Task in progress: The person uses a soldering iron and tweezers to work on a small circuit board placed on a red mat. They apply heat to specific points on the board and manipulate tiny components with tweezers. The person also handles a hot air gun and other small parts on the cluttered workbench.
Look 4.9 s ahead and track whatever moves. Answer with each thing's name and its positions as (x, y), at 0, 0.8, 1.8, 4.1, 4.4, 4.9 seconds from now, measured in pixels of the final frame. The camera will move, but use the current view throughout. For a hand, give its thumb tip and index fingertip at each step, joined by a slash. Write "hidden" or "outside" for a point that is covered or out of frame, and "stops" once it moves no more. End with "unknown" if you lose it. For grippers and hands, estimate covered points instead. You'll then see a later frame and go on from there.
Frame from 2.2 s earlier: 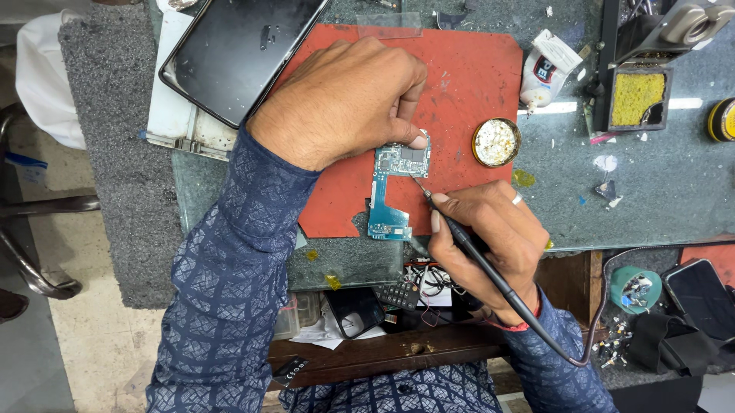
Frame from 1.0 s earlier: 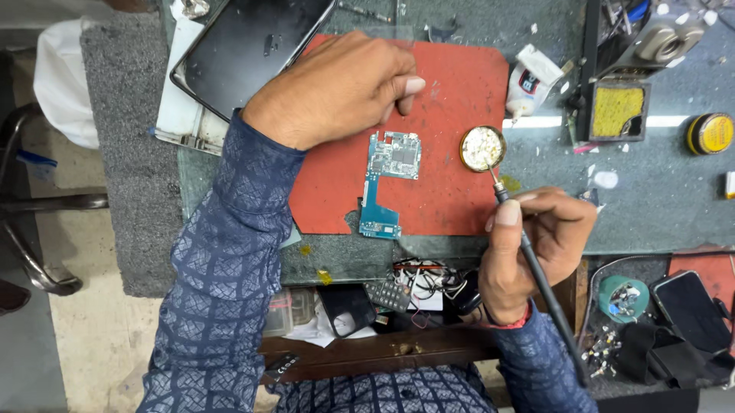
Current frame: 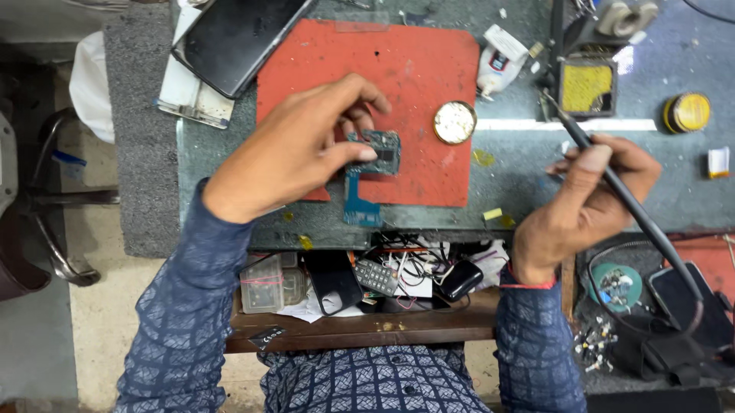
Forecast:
black soldering iron: (616, 184) (616, 172) (662, 45) (652, 40) stops
blue L-shaped circuit board: (370, 170) (369, 139) (322, 101) (315, 89) stops
small round open flux tin: (454, 122) (454, 122) (454, 122) (454, 122) (454, 122) (478, 125)
left hand: (370, 153)/(376, 113) (350, 185)/(342, 128) (327, 63)/(361, 54) (438, 19)/(453, 7) (339, 137)/(390, 120) (369, 179)/(366, 124)
right hand: (602, 151)/(594, 151) (620, 150)/(600, 147) (649, 34)/(651, 37) (524, 113)/(532, 97) (500, 118)/(508, 103) (461, 134)/(462, 109)

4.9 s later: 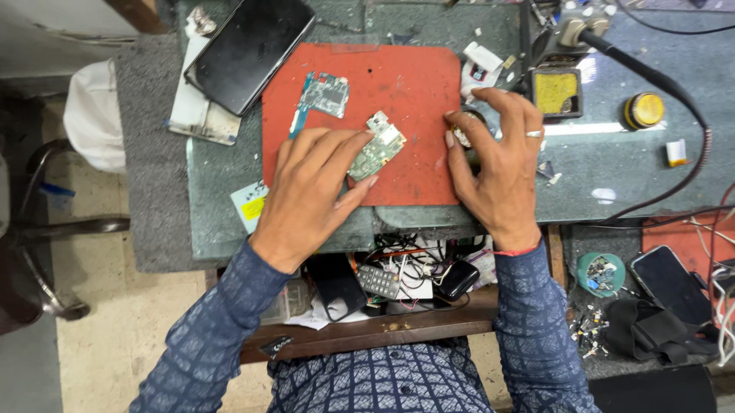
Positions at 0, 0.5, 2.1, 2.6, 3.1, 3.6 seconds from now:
green circuit board: (377, 149) (383, 156) (372, 163) (359, 165) stops
black hot air gun with hose: hidden hidden hidden hidden (298, 236) (262, 96)
left hand: (371, 184)/(366, 133) (364, 191)/(379, 124) (348, 185)/(363, 150) (464, 394)/(482, 394) (302, 237)/(298, 192) (303, 93)/(247, 84)

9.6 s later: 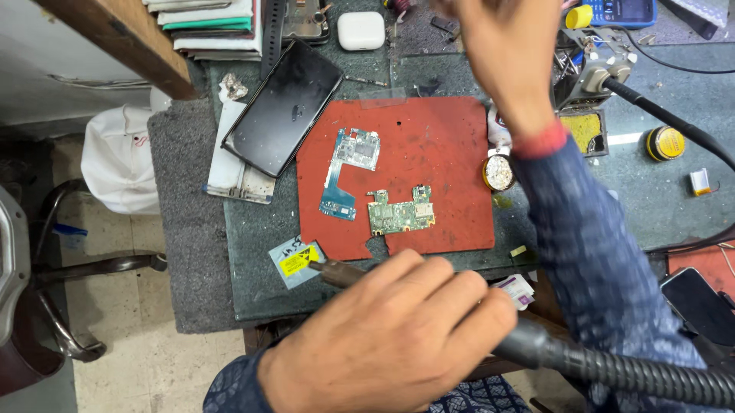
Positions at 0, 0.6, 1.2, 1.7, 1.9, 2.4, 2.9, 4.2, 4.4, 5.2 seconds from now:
black hot air gun with hose: (448, 315) (470, 336) (507, 166) (464, 136) (462, 143) (453, 165) (459, 185) (457, 174) stops
metal tweezers: hidden (405, 52) (609, 150) (537, 199) (519, 215) (499, 230) (494, 237) (498, 229) (494, 222) (484, 243)
left hand: (482, 332)/(484, 305) (502, 361)/(508, 339) (517, 210)/(510, 147) (509, 100)/(489, 120) (497, 133)/(495, 115) (482, 154)/(480, 158) (483, 171)/(484, 176) (468, 146)/(474, 157) (471, 146)/(477, 157) (473, 151)/(477, 154)
right hand: outside (407, 44)/(407, 42) (591, 146)/(605, 139) (509, 185)/(524, 193) (487, 200)/(495, 198) (468, 225)/(472, 218) (465, 236)/(467, 228) (472, 217)/(474, 217) (469, 214)/(470, 210) (464, 228)/(464, 225)

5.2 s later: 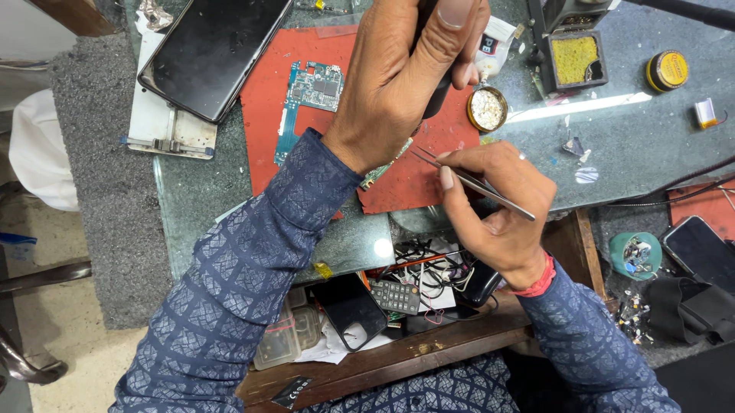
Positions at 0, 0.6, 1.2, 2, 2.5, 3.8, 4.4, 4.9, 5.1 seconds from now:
black hot air gun with hose: (434, 63) (438, 64) (449, 50) (446, 53) stops
left hand: (454, 8)/(459, 46) (456, 12)/(459, 46) (476, 23)/(481, 45) (477, 29)/(478, 48) (475, 28)/(474, 53) (473, 30)/(473, 51) (475, 32)/(474, 56) (472, 36)/(477, 54) (474, 33)/(479, 52)

